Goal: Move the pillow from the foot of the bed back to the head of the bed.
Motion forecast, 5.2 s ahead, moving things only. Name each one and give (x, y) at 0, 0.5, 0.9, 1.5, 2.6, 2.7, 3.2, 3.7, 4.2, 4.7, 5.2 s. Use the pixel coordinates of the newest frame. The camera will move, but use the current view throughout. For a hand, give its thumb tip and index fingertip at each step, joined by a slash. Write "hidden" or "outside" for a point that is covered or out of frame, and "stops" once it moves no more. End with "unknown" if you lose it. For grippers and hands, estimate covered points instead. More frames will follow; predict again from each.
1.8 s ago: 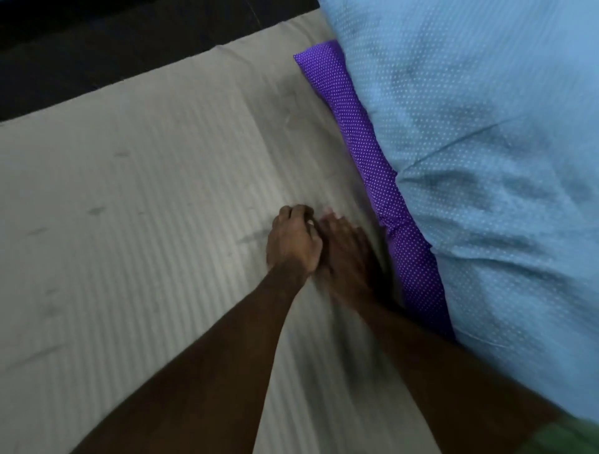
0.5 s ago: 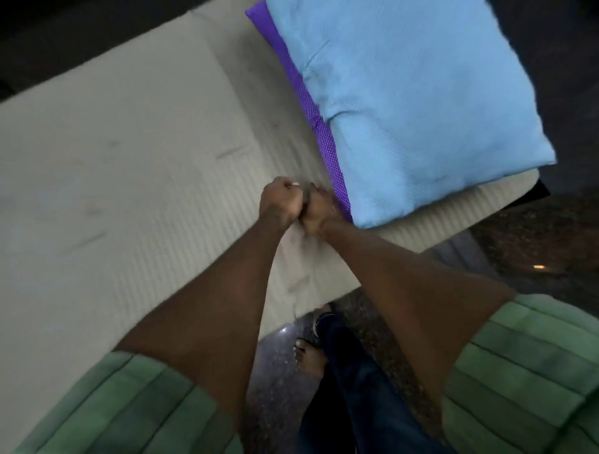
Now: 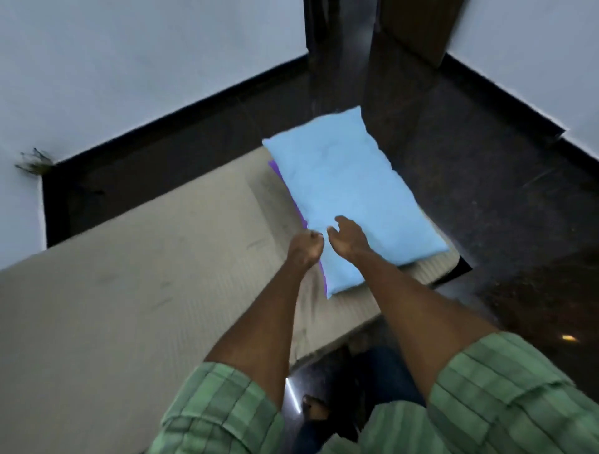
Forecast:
light blue pillow: (354, 195) (354, 195) (339, 195) (337, 201) (195, 264) (194, 262) (132, 359) stops
purple polka-dot pillow: (276, 170) (343, 167) (381, 166) hidden (252, 258) stops
left hand: (317, 238)/(320, 250) (342, 176)/(323, 176) (332, 168)/(294, 190) (324, 187)/(294, 201) (205, 263)/(188, 248) (209, 259)/(195, 242) (280, 266)/(283, 255) (327, 311)/(326, 305) (351, 299)/(350, 294) (357, 284)/(358, 279) (352, 266)/(351, 260)
right hand: (330, 228)/(338, 221) (356, 166)/(373, 152) (347, 179)/(378, 162) (345, 178)/(366, 172) (211, 259)/(218, 236) (217, 256)/(223, 235) (285, 270)/(287, 257) (329, 305)/(321, 283) (367, 285)/(372, 269) (378, 264)/(381, 263) (374, 243)/(380, 241)

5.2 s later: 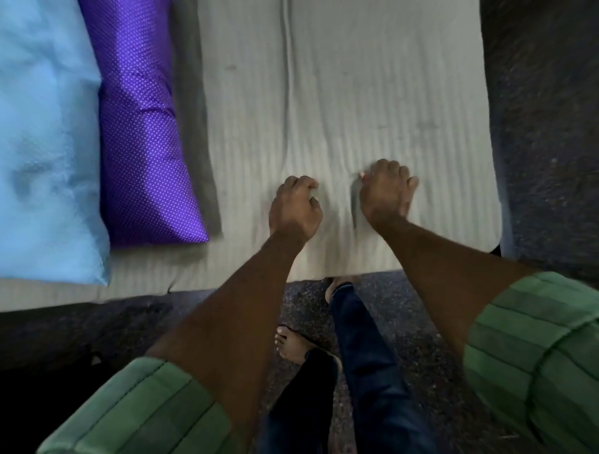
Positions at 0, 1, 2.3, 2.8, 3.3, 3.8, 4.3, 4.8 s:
left hand: (310, 199)/(314, 186) (358, 223)/(357, 207) (354, 155)/(358, 150) (299, 100)/(298, 96) (287, 78)/(283, 68) (279, 1)/outside outside outside
right hand: (369, 173)/(382, 173) (420, 210)/(434, 215) (384, 163)/(408, 140) (394, 87)/(413, 54) (363, 47)/(373, 17) (317, 19)/outside outside outside

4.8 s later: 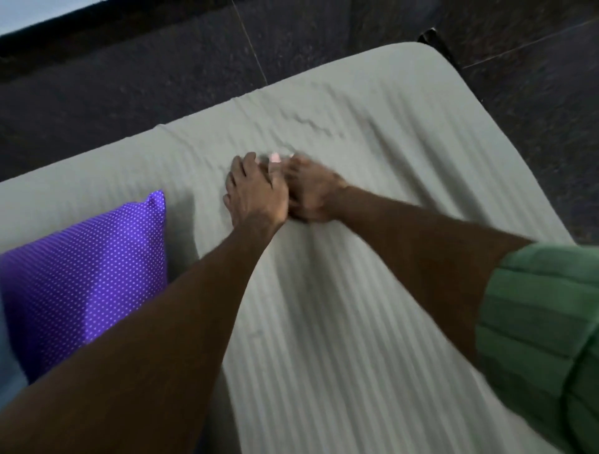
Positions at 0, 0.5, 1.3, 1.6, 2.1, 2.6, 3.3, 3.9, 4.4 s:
left hand: (272, 158)/(251, 152) (276, 128)/(258, 122) (408, 128)/(385, 127) (413, 110)/(387, 117) (452, 133)/(424, 138) (466, 133)/(440, 119) (445, 144)/(426, 130) (485, 240)/(471, 228) (569, 386)/(547, 360)
right hand: (273, 197)/(262, 167) (280, 150)/(276, 118) (467, 82)/(490, 52) (399, 164)/(399, 123) (503, 110)/(506, 125) (502, 105)/(510, 101) (451, 167)/(459, 134) (490, 291)/(488, 249) outside

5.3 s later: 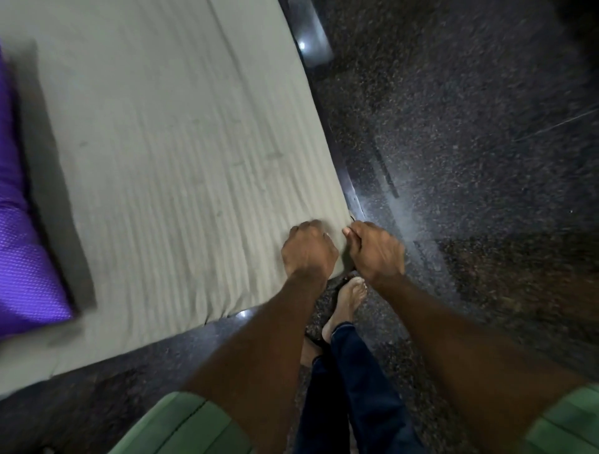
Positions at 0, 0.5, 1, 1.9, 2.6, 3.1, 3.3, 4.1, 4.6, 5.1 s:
left hand: (324, 230)/(318, 231) (330, 255)/(339, 231) (320, 229)/(331, 214) (322, 160)/(277, 128) (299, 135)/(273, 123) (283, 75)/(266, 64) (285, 68)/(264, 59) (275, 42)/(259, 35) outside outside
right hand: (350, 227)/(355, 234) (358, 230)/(356, 234) (344, 209)/(349, 226) (331, 176)/(340, 174) (311, 131)/(322, 106) (289, 68)/(302, 61) (295, 68)/(305, 59) (281, 23)/(293, 12) (257, 1)/outside outside

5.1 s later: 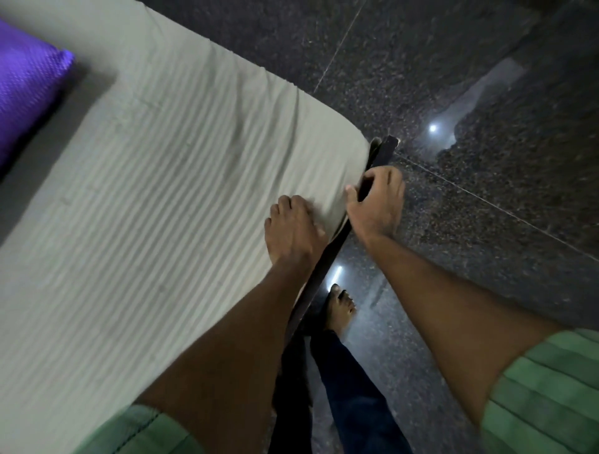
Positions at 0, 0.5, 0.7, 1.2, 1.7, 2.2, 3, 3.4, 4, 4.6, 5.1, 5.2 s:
left hand: (313, 224)/(304, 210) (321, 181)/(312, 179) (331, 173)/(320, 171) (345, 195)/(332, 164) (334, 200)/(329, 176) (223, 338)/(238, 325) outside outside unknown
right hand: (350, 187)/(368, 177) (355, 153)/(360, 157) (365, 156)/(366, 163) (362, 176)/(384, 158) (370, 188)/(371, 167) (268, 316)/(264, 303) outside outside outside outside outside outside

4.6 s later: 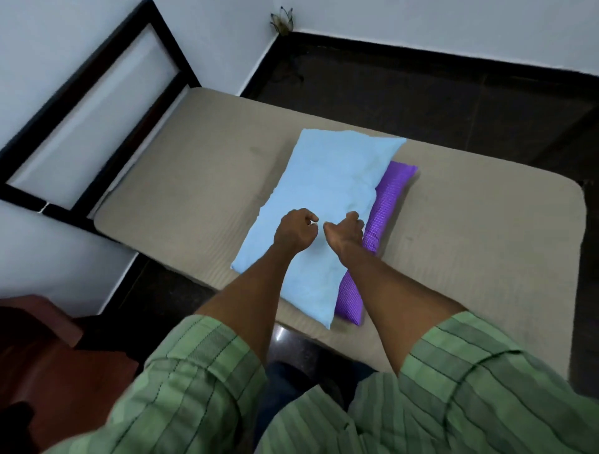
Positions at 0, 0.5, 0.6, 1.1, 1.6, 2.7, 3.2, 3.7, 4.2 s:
light blue pillow: (318, 215) (319, 217) (321, 218) (346, 222) (342, 235) (112, 181) (103, 164) (107, 141) (150, 94)
purple polka-dot pillow: (378, 225) (378, 225) (378, 225) (321, 156) (319, 153) hidden hidden (85, 217) (109, 178)
left hand: (314, 227)/(315, 223) (296, 192)/(274, 180) (301, 191)/(282, 193) (327, 193)/(307, 199) (315, 218)/(305, 219) (50, 158)/(44, 162) (46, 133)/(51, 144) (61, 100)/(62, 106) (125, 119)/(131, 101)
right hand: (327, 226)/(349, 217) (315, 204)/(352, 202) (324, 209)/(363, 207) (367, 213)/(386, 228) (360, 247)/(362, 245) (126, 186)/(141, 188) (118, 163)/(135, 170) (123, 121)/(150, 134) (130, 115)/(151, 107)

